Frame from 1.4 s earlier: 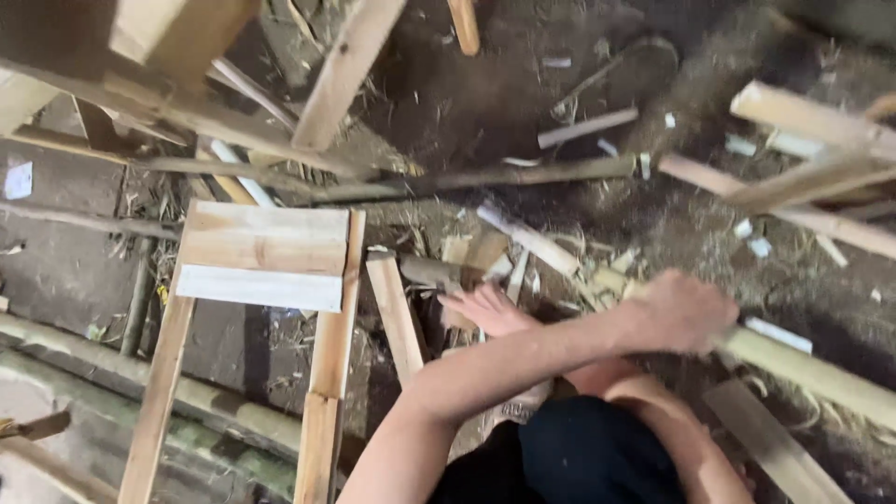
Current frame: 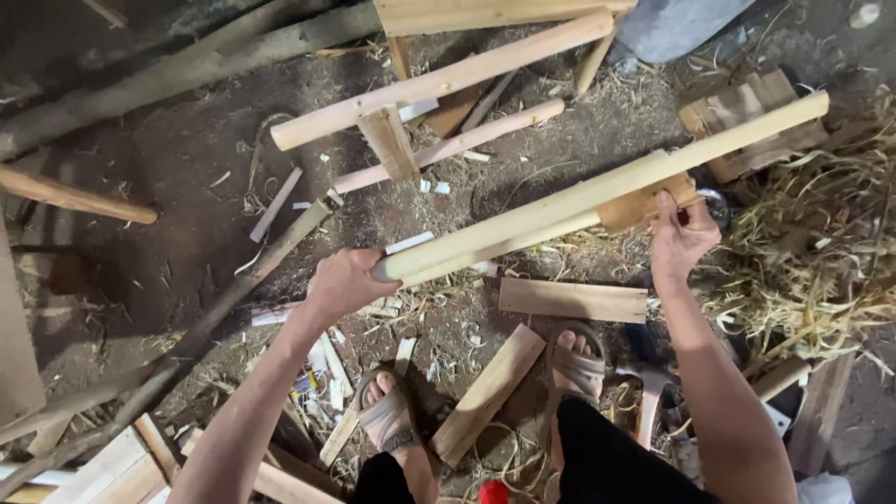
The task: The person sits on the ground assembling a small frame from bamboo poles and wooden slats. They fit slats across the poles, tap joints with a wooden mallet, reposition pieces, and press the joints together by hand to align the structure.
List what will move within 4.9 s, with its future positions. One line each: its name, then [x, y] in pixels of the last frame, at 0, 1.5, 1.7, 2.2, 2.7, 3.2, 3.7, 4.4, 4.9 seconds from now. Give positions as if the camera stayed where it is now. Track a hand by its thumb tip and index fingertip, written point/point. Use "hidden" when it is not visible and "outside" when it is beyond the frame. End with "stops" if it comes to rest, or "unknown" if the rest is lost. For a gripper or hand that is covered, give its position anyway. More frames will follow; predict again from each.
long pale wooden pole frame: [602, 192] [603, 188] [599, 188] [594, 194] [594, 195] [604, 193] [588, 200] [571, 203] [564, 213]
short brown wooden plank: [647, 203] [698, 229] [715, 302] [708, 316] stops
small wooden stool: [752, 123] [752, 123] [752, 123] [730, 123] [725, 112] [696, 144] [654, 180] [646, 181] [645, 187]
left hand: [399, 286]/[382, 277] [401, 278]/[384, 265] [397, 277]/[381, 258] [393, 281]/[381, 275] [393, 283]/[377, 272] [392, 284]/[381, 270] [396, 281]/[376, 278] [392, 285]/[380, 264] [392, 285]/[385, 265]
right hand: [662, 186]/[662, 197] [703, 230]/[698, 244] [725, 255]/[745, 259] [730, 153]/[763, 176] [731, 172]/[736, 168] [701, 189]/[720, 172] [679, 209]/[700, 188] [682, 211]/[701, 188] [677, 215]/[708, 189]

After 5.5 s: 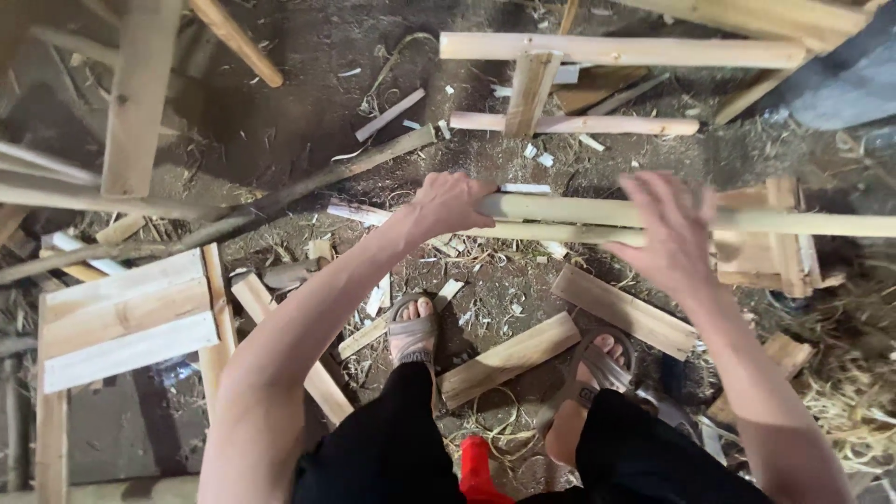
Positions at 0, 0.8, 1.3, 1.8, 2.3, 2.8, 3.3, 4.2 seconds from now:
long pale wooden pole frame: [693, 218] [664, 225] [670, 219] [665, 217] [654, 210] [658, 210] [664, 206] [647, 203]
flat pale wooden slat with nails: [624, 312] [624, 312] [624, 312] [624, 312] [624, 312] [624, 312] [618, 313] [556, 128]
left hand: [490, 221]/[492, 197] [457, 337]/[463, 332] [368, 406]/[383, 411] [340, 382]/[365, 413] [423, 173]/[439, 178] stops
right hand: [601, 246]/[622, 175] [540, 218]/[531, 176] [544, 216]/[535, 174] [547, 222]/[538, 177] [547, 217]/[539, 176] [567, 220]/[557, 183] [618, 323]/[636, 291] [565, 121]/[574, 113]

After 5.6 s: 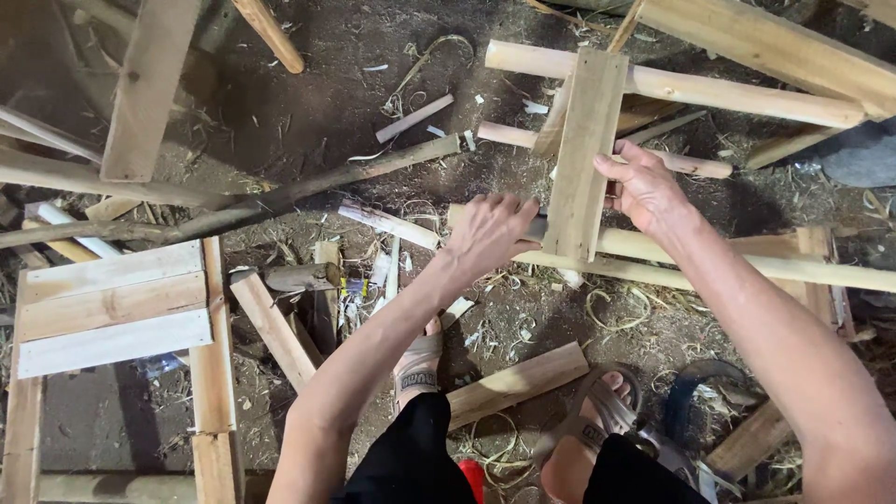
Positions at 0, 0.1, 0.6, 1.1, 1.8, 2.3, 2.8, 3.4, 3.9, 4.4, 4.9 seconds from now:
long pale wooden pole frame: [679, 253] [680, 254] [677, 275] [672, 276] [677, 277] [672, 276] [673, 276] [675, 276] [677, 275] [705, 279] [743, 282]
left hand: [539, 247]/[534, 204] [538, 247]/[533, 206] [535, 265]/[534, 226] [562, 268]/[531, 232] [554, 263]/[535, 231] [553, 264]/[536, 226] [554, 262]/[536, 226] [553, 263]/[533, 227] [550, 261]/[534, 226] [553, 259]/[531, 235] [562, 254]/[529, 239]
right hand: [591, 154]/[604, 145] [591, 156]/[603, 146] [591, 154]/[600, 145] [594, 154]/[604, 147] [588, 157]/[601, 146] [592, 159]/[600, 149] [574, 183]/[577, 182] [570, 183]/[576, 183] [573, 187]/[594, 186] [569, 207]/[584, 185] [756, 319]/[762, 323]

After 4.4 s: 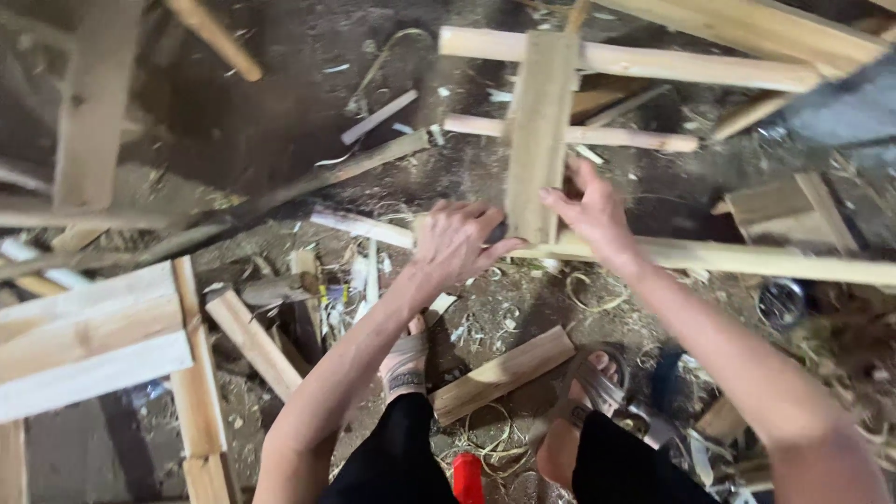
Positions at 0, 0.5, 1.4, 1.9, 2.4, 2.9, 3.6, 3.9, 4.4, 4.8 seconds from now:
long pale wooden pole frame: [669, 253] [707, 252] [721, 252] [731, 250] [722, 247] [720, 249] [713, 253] [712, 251] [708, 252] [693, 254]
small wooden stool: [787, 217] [787, 217] [798, 213] [802, 208] [804, 220] [774, 266] [746, 270] stops
left hand: [520, 248]/[498, 225] [529, 242]/[496, 229] [533, 243]/[501, 228] [539, 242]/[497, 229] stops
right hand: [530, 194]/[545, 170] [730, 286]/[736, 289] [797, 237]/[806, 248] [803, 230]/[826, 236] [790, 266]/[844, 269] [740, 296]/[792, 314] [717, 298]/[790, 332] [721, 304]/[780, 321] [804, 287]/[845, 255] [793, 277]/[794, 242]

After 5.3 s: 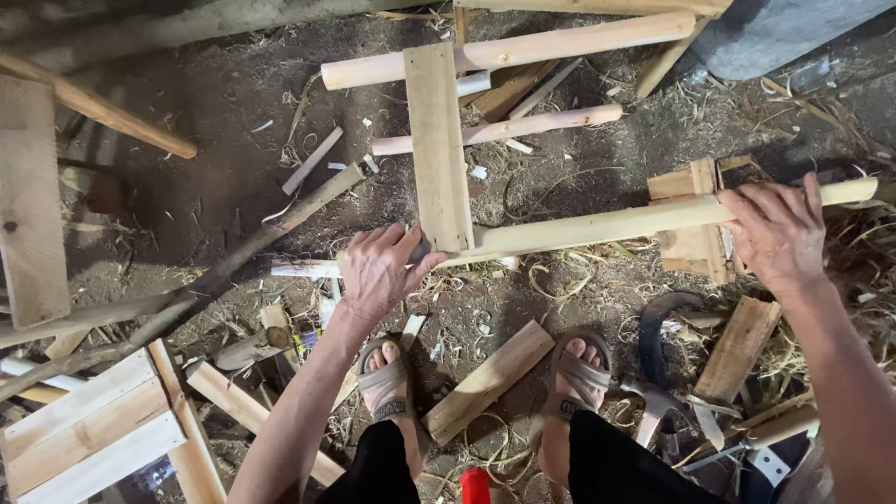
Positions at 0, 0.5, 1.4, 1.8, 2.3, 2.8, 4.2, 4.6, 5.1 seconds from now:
long pale wooden pole frame: [610, 225] [613, 226] [588, 229] [576, 235] [571, 235] stops
left hand: [447, 257]/[412, 247] [452, 264]/[416, 240] [442, 262]/[415, 240] [436, 265]/[416, 233] [434, 261]/[415, 236] [409, 247]/[403, 219] [435, 258]/[427, 222] [435, 256]/[430, 219] [434, 254]/[434, 222]
right hand: [737, 209]/[728, 192] [731, 214]/[726, 194] [570, 228]/[579, 207] [463, 264]/[453, 222] [466, 259]/[457, 221] [468, 254]/[458, 222] [471, 247]/[463, 218] stops

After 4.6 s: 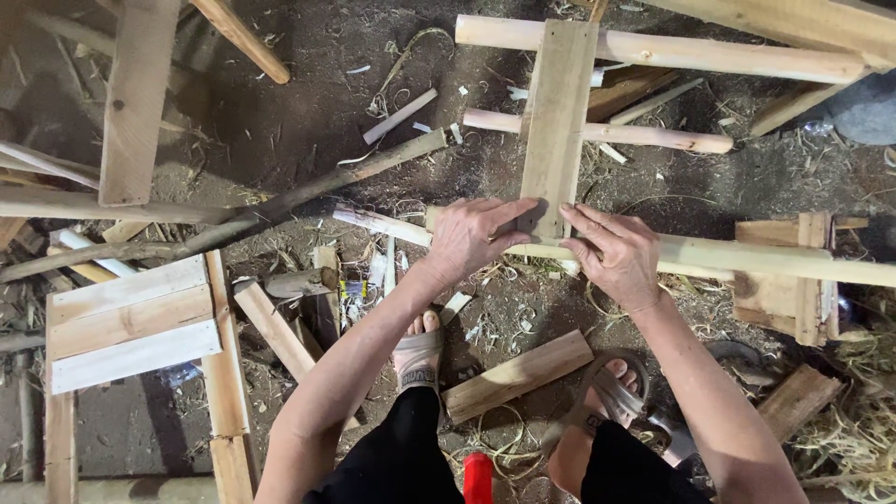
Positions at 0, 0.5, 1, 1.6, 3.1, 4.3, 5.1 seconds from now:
long pale wooden pole frame: [675, 251] [676, 251] [680, 252] [688, 254] [705, 272] stops
left hand: [527, 240]/[532, 202] [531, 238]/[540, 206] [534, 241]/[544, 203] [536, 242]/[543, 208] [530, 252]/[536, 221] [534, 248]/[540, 222] [534, 245]/[545, 218]

